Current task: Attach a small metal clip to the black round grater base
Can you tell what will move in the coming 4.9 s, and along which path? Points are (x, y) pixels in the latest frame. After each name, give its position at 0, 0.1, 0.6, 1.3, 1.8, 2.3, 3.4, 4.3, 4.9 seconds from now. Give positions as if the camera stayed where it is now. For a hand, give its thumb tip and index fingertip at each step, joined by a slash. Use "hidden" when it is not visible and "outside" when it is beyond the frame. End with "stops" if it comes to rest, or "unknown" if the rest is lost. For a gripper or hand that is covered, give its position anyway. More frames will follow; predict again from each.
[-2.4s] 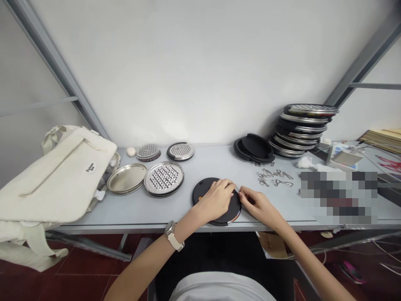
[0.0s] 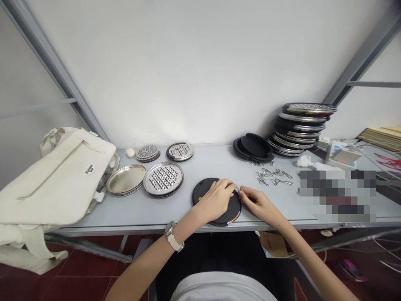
left hand: (232, 194)/(240, 191) (232, 194)/(240, 190) (232, 193)/(240, 191) (232, 194)/(239, 191) (232, 195)/(240, 190) (233, 195)/(239, 190) (228, 188)/(231, 188) (233, 193)/(238, 186) (232, 192)/(239, 186)

